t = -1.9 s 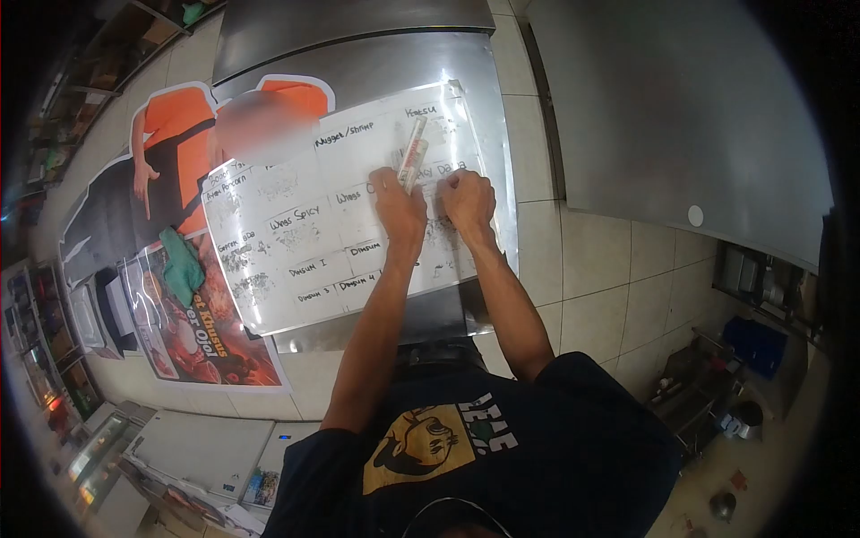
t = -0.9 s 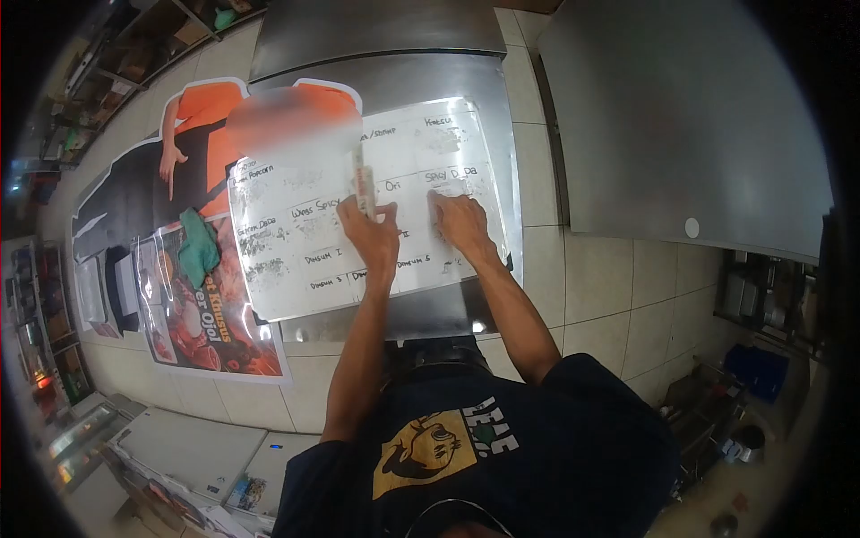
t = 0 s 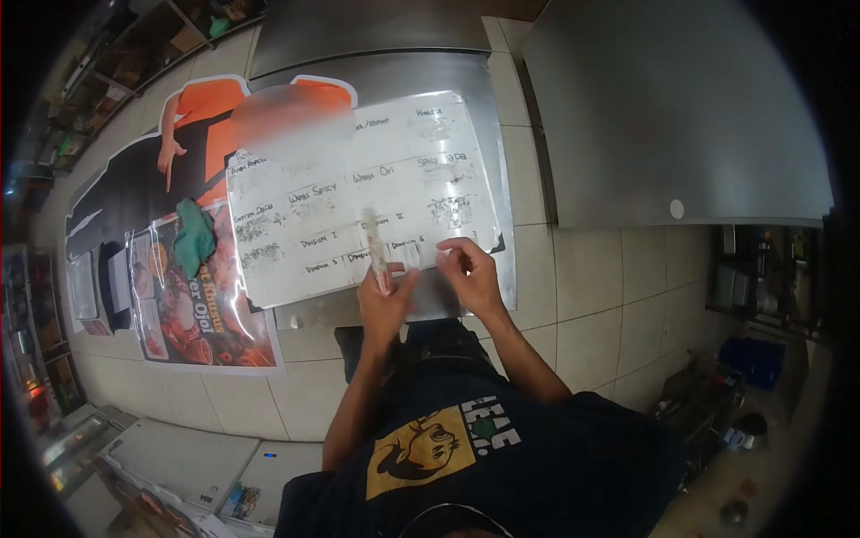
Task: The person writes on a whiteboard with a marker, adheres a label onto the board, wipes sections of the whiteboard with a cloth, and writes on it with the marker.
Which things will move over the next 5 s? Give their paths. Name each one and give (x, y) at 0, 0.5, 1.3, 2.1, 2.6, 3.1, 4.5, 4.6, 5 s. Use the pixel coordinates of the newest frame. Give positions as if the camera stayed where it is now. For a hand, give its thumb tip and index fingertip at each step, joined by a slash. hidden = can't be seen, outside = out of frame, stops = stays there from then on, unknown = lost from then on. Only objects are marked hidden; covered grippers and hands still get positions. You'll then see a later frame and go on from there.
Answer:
white Snowman marker with red lettering: (375, 247) (425, 296) (438, 283) (563, 218) (503, 204) (497, 200) (505, 174) (536, 195) (529, 267)
white marker pen: (383, 272) (418, 314) (364, 309) (398, 317) (473, 374) (472, 380) (468, 367) stops
white label backing paper: (395, 269) (425, 336) (405, 345) (407, 368) hidden hidden hidden hidden hidden
left hand: (410, 269)/(398, 269) (422, 328)/(413, 320) (385, 307)/(397, 334) (416, 332)/(407, 357) (457, 372)/(448, 365) (459, 367)/(457, 366) (452, 354)/(451, 353) stops
right hand: (439, 259)/(440, 246) (422, 326)/(405, 302) (416, 299)/(409, 304) (545, 220)/(540, 220) (489, 187)/(493, 181) (472, 190)/(504, 177) (492, 163)/(518, 158) (521, 178)/(541, 176) (507, 259)/(524, 251)

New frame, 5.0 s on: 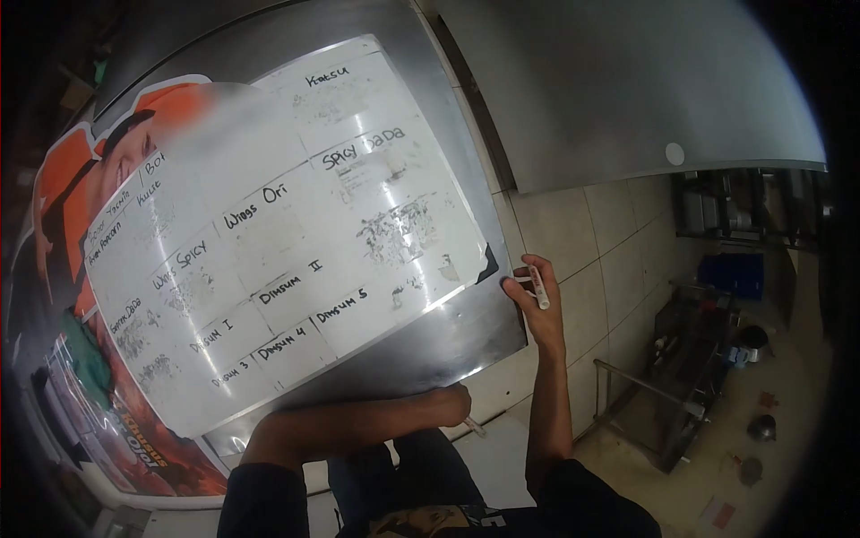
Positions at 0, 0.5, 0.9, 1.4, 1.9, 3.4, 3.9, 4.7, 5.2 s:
white Snowman marker with red lettering: (537, 285) (557, 256) (492, 204) (77, 395) (49, 401) (442, 150) outside (415, 209) (405, 214)
green cloth: (87, 352) (87, 352) (87, 352) (87, 352) (55, 405) (426, 145) (251, 75) stops
left hand: (444, 417)/(443, 413) (447, 413)/(444, 409) (466, 415)/(467, 407) (460, 378)/(462, 366) (448, 408)/(450, 402) (468, 400)/(464, 394) (461, 410)/(455, 401) (468, 411)/(467, 402) (470, 411)/(468, 403)
right hand: (505, 283)/(523, 260) (529, 228)/(561, 211) (455, 184)/(487, 157) (82, 394)/(68, 393) (67, 404)/(63, 380) (457, 151)/(429, 122) (273, 15)/outside (372, 208)/(375, 199) (357, 216)/(361, 204)

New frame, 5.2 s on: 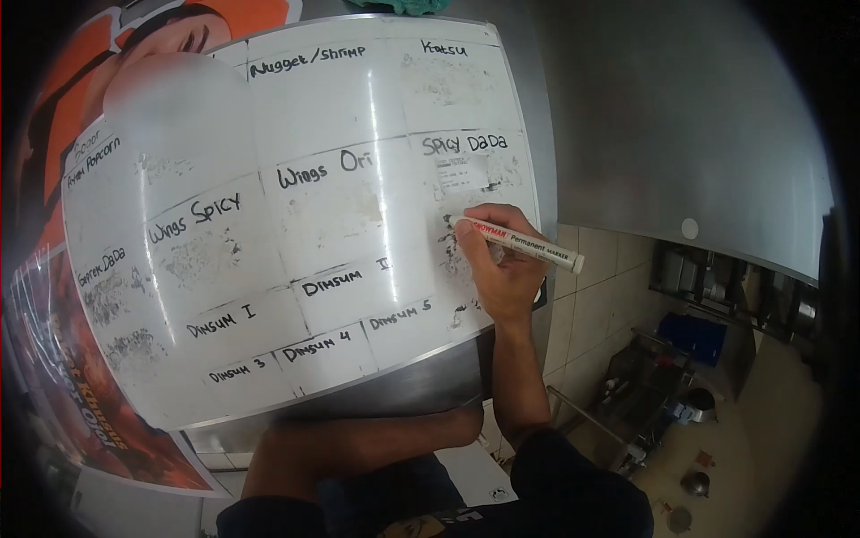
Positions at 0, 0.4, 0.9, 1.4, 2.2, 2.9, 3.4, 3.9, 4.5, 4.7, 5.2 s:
white Snowman marker with red lettering: (517, 241) (586, 247) outside (631, 258) (526, 313) outside (545, 285) (520, 264) (523, 263) (522, 260) (510, 264)
green cloth: (400, 5) (400, 5) outside (595, 235) (523, 248) hidden hidden hidden outside outside hidden
left hand: (463, 426)/(461, 417) (465, 425)/(463, 418) (456, 421)/(452, 414) (460, 421)/(457, 412) (467, 415)/(469, 408) (464, 419)/(463, 406) (469, 424)/(465, 417) (467, 432)/(463, 430) (487, 427)/(487, 422) (484, 425)/(486, 423) (473, 430)/(473, 429)
right hand: (460, 224)/(468, 213) (533, 212)/(541, 202) outside (563, 263)/(561, 234) (520, 292)/(515, 272) outside (516, 249)/(512, 237) (467, 252)/(478, 239) (476, 248)/(483, 239) (471, 248)/(482, 243) (457, 250)/(467, 240)

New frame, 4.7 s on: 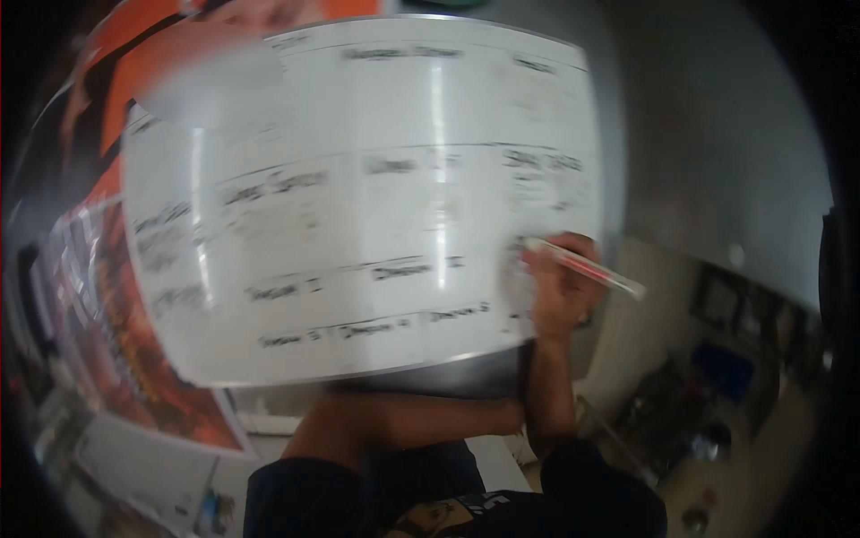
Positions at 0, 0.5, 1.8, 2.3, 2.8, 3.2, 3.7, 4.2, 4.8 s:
left hand: (515, 422)/(517, 420) (505, 425)/(505, 424) stops

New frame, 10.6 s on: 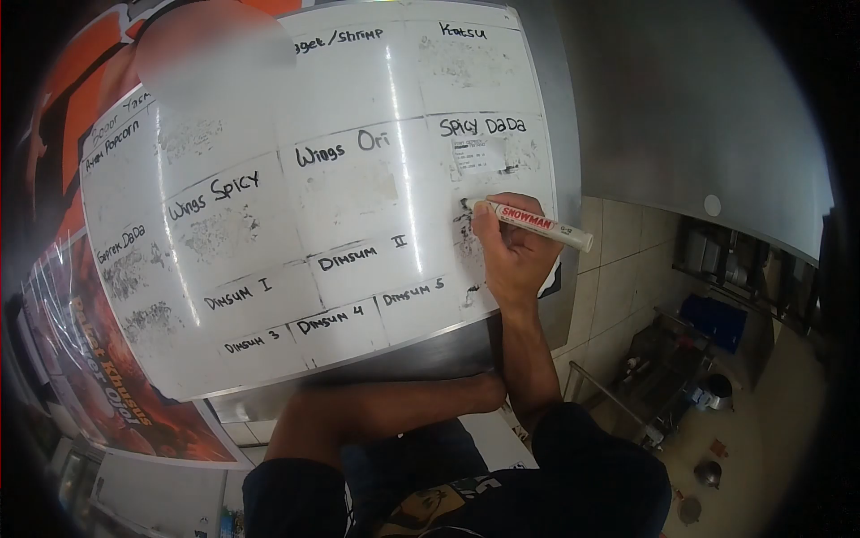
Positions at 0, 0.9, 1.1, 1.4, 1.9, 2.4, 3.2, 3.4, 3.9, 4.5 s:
white Snowman marker with red lettering: (527, 221) (527, 221) (528, 221) (528, 222) (528, 222) (528, 222) (522, 223) (522, 225) (530, 225) (541, 233)

